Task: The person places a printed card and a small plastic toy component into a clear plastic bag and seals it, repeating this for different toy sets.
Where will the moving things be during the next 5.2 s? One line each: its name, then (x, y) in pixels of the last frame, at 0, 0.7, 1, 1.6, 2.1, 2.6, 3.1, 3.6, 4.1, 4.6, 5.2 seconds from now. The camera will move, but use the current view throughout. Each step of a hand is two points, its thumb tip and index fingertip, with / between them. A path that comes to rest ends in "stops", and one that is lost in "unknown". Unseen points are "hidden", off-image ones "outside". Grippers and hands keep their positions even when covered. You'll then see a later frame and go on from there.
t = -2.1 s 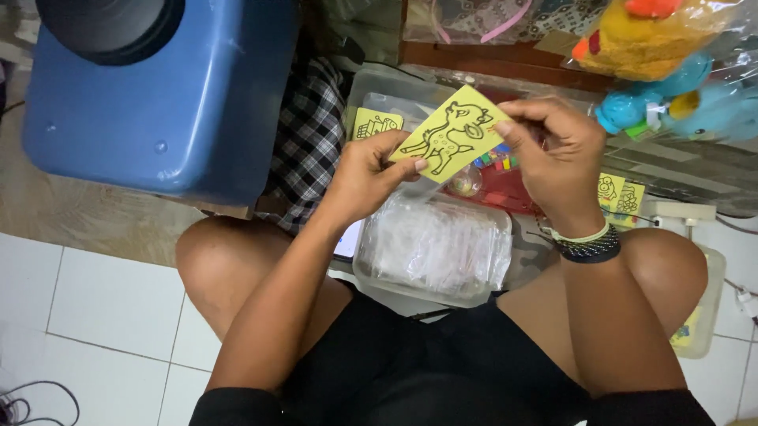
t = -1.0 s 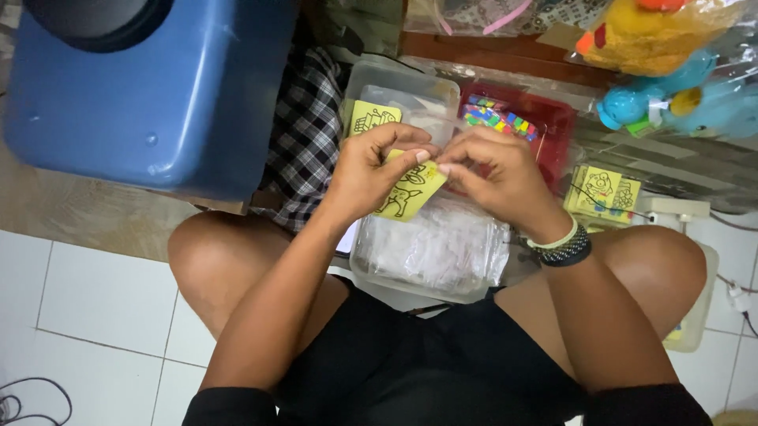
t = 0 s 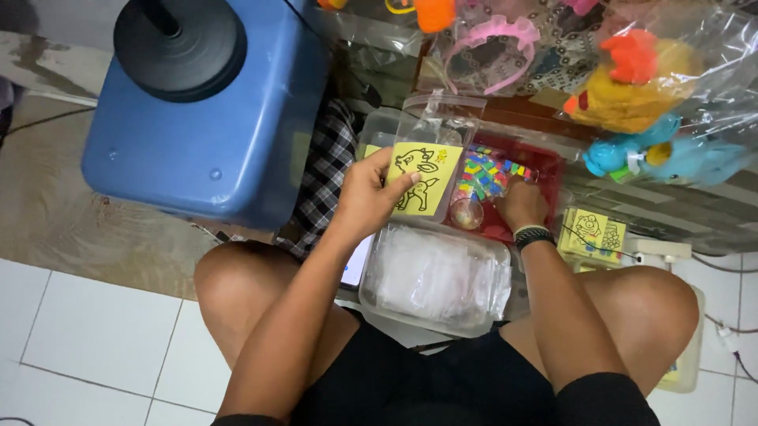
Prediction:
yellow deer card: (422, 179) (442, 179) (451, 189) (451, 190) (454, 193) (462, 193) (407, 156) (398, 156) (396, 157) (407, 161) (435, 193)
clear plastic bag: (430, 157) (448, 173) (461, 185) (463, 182) (458, 184) (466, 178) (394, 132) (387, 132) (385, 134) (400, 140) (439, 181)
strip of colored pieces: hidden (525, 185) (499, 194) (518, 164) (455, 192) (471, 209) (428, 181) (417, 182) (417, 184) (424, 188) (429, 216)
left hand: (418, 179)/(416, 163) (425, 187)/(424, 168) (435, 195)/(441, 181) (437, 194)/(446, 180) (443, 198)/(450, 182) (456, 202)/(457, 176) (391, 147)/(388, 137) (380, 147)/(377, 138) (380, 148)/(377, 140) (392, 153)/(389, 145) (426, 185)/(424, 182)
right hand: (495, 198)/(512, 190) (524, 194)/(526, 186) (491, 198)/(492, 195) (521, 163)/(518, 161) (514, 165)/(515, 148) (489, 174)/(489, 178) (466, 218)/(469, 209) (459, 223)/(454, 224) (461, 214)/(455, 220) (461, 203)/(466, 203) (571, 155)/(569, 159)

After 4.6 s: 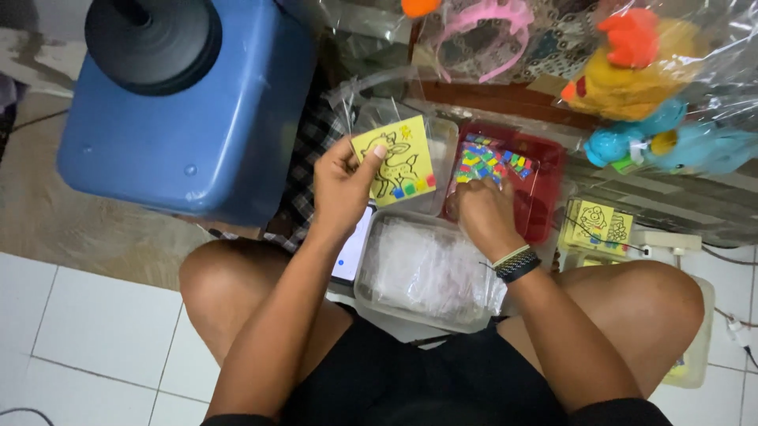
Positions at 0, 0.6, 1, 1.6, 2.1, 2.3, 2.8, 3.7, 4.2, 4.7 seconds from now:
yellow deer card: (396, 160) (424, 192) (444, 211) (447, 221) (443, 215) (443, 214) (438, 204) (439, 203) (435, 206) (447, 196)
clear plastic bag: (387, 138) (428, 180) (450, 199) (454, 209) (447, 205) (448, 200) (442, 195) (443, 192) (437, 201) (447, 193)
strip of colored pieces: (413, 187) (418, 216) (426, 227) (438, 245) (435, 241) (435, 239) (435, 228) (434, 218) (435, 229) (445, 222)
thin wooden stick: hidden (537, 160) (492, 174) hidden hidden hidden hidden hidden hidden hidden
left hand: (379, 152)/(377, 144) (415, 184)/(413, 181) (434, 206)/(440, 198) (440, 212)/(445, 204) (436, 208)/(443, 196) (435, 206)/(443, 195) (434, 196)/(440, 183) (431, 180)/(432, 169) (428, 176)/(426, 161) (428, 185)/(413, 137)
right hand: (455, 201)/(460, 201) (562, 152)/(561, 156) (505, 165)/(506, 170) (468, 176)/(467, 174) (467, 191)/(457, 172) (471, 190)/(465, 163) (467, 186)/(472, 159) (465, 175)/(467, 176) (469, 180)/(469, 174) (487, 165)/(483, 159)

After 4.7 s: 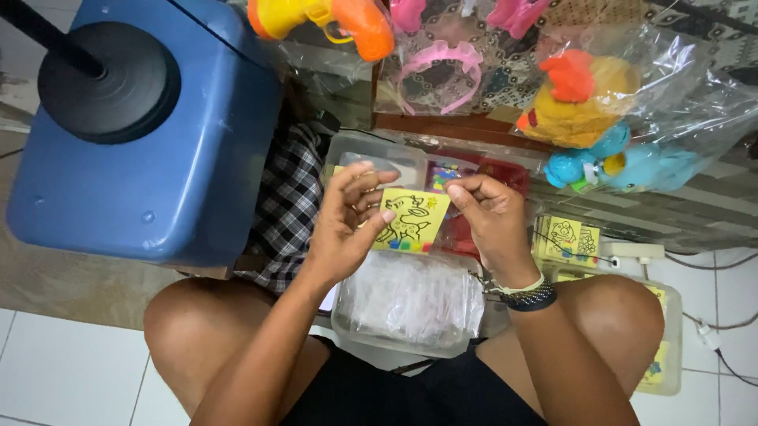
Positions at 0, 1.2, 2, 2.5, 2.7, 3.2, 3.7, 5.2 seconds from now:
yellow deer card: (410, 220) (396, 222) (406, 218) (402, 210) (408, 210) (500, 197) (647, 318) hidden
clear plastic bag: (410, 218) (397, 220) (406, 218) (402, 210) (408, 210) (500, 197) (647, 318) hidden
strip of colored pieces: (410, 246) (400, 240) (415, 244) (414, 237) (422, 234) (524, 225) (639, 344) hidden
left hand: (389, 212)/(371, 166) (383, 210)/(378, 205) (386, 218)/(382, 209) (381, 212)/(376, 203) (389, 217)/(382, 209) (370, 251)/(370, 239) (344, 290)/(357, 266) (384, 297)/(389, 288)
right hand: (448, 188)/(444, 183) (432, 205)/(432, 202) (436, 202)/(440, 200) (434, 209)/(436, 205) (437, 206)/(439, 203) (533, 201)/(536, 191) (664, 344)/(672, 338) (680, 317)/(684, 311)

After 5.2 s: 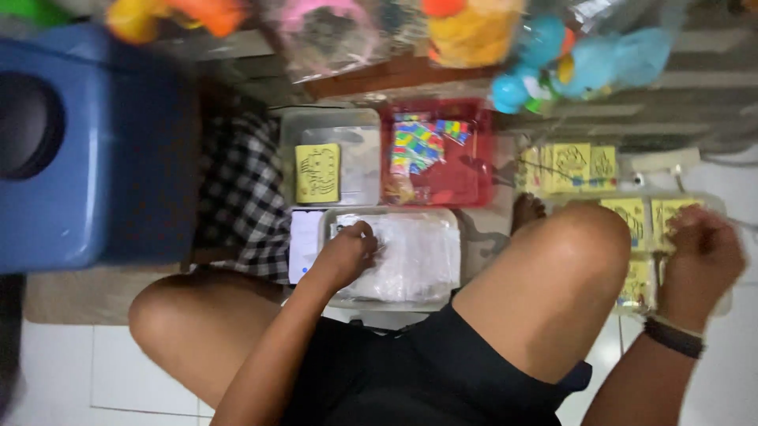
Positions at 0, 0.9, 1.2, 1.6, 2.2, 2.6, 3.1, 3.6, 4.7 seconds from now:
clear plastic bag: hidden (323, 162) (318, 167) (344, 153) (316, 163) (318, 161) (319, 169) (233, 128) (222, 120)
yellow tank card: (317, 173) (317, 173) (317, 173) (317, 173) (317, 173) (317, 173) (317, 173) (317, 173) (298, 182)
left hand: (367, 263)/(370, 254) (308, 169)/(307, 158) (308, 179)/(307, 166) (330, 195)/(295, 143) (312, 173)/(315, 155) (310, 171)/(316, 159) (315, 182)/(315, 166) (238, 158)/(235, 147) (229, 153)/(225, 142)
right hand: (683, 221)/(685, 213) (334, 138)/(334, 145) (328, 166)/(334, 151) (352, 140)/(347, 151) (332, 163)/(337, 144) (337, 157)/(339, 156) (332, 176)/(329, 149) (333, 184)/(321, 170) (309, 162)/(307, 156)

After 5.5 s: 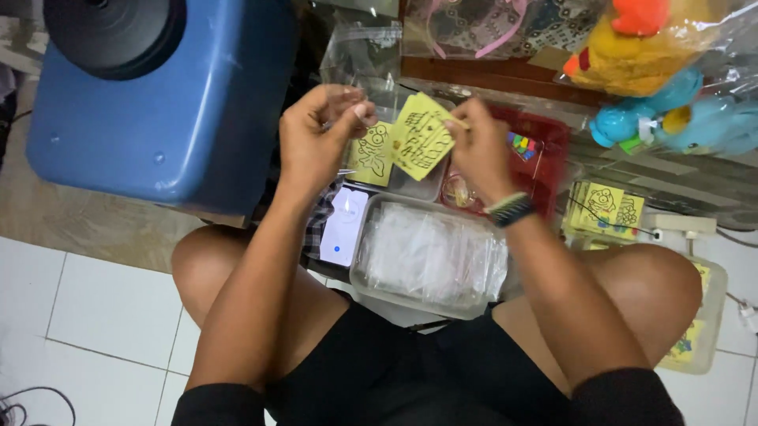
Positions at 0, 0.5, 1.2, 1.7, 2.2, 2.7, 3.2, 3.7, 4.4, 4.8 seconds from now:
clear plastic bag: (362, 77) (369, 71) (436, 150) (448, 183) (441, 180) (448, 183) (446, 181) (434, 184) (414, 182) (423, 172)
yellow tank card: (424, 137) (383, 139) (547, 84) (502, 106) (491, 112) (482, 124) (483, 118) (455, 143) (403, 196) (417, 189)
yellow animal drawing card: (429, 109) (371, 154) (375, 130) stops
left hand: (364, 109)/(362, 93) (365, 103)/(364, 88) (423, 168)/(426, 160) (434, 178)/(440, 164) (434, 182)/(442, 166) (433, 177)/(441, 160) (428, 170)/(435, 163) (426, 169)/(431, 159) (423, 160)/(430, 149) (423, 169)/(432, 148)
right hand: (446, 122)/(450, 118) (406, 144)/(404, 134) (587, 94)/(613, 92) (532, 101)/(546, 86) (523, 98)/(530, 77) (513, 105)/(516, 83) (517, 103)/(519, 81) (488, 121)/(489, 104) (438, 187)/(436, 172) (447, 163)/(444, 158)

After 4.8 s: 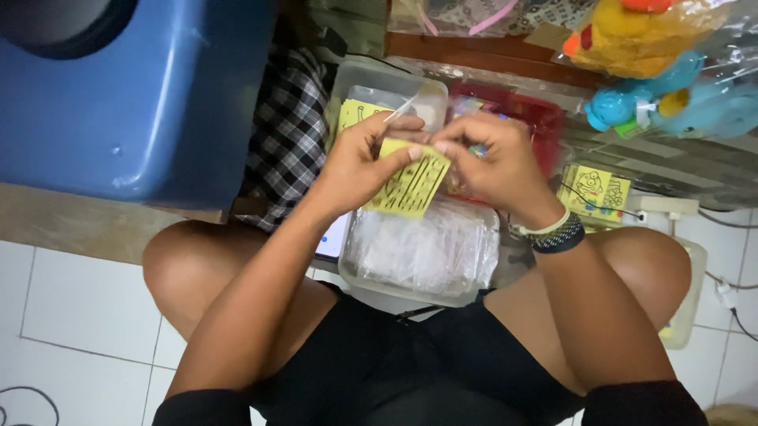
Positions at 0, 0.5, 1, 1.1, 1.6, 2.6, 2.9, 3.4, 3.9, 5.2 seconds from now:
clear plastic bag: (412, 160) (403, 119) (399, 119) (403, 121) (445, 153) (450, 162) (439, 168) (412, 107) (405, 108) (417, 124)
yellow tank card: (406, 179) (396, 145) (394, 145) (397, 147) (432, 172) (440, 176) (434, 179) (410, 133) (402, 136) (412, 149)
strip of colored pieces: hidden hidden hidden (502, 98) (526, 101) (491, 131) (459, 150) (422, 109) (413, 112) (425, 129)
left hand: (412, 156)/(421, 133) (390, 134)/(391, 127) (386, 134)/(390, 125) (387, 137)/(393, 126) (421, 168)/(432, 153) (429, 174)/(440, 160) (431, 171)/(442, 155) (401, 125)/(404, 102) (388, 125)/(391, 104) (404, 137)/(409, 121)
right hand: (438, 150)/(434, 144) (475, 150)/(482, 132) (496, 125)/(495, 122) (512, 112)/(512, 106) (530, 103)/(534, 97) (503, 124)/(507, 116) (457, 150)/(463, 136) (459, 160)/(460, 157) (435, 191)/(436, 187) (453, 161)/(457, 161)

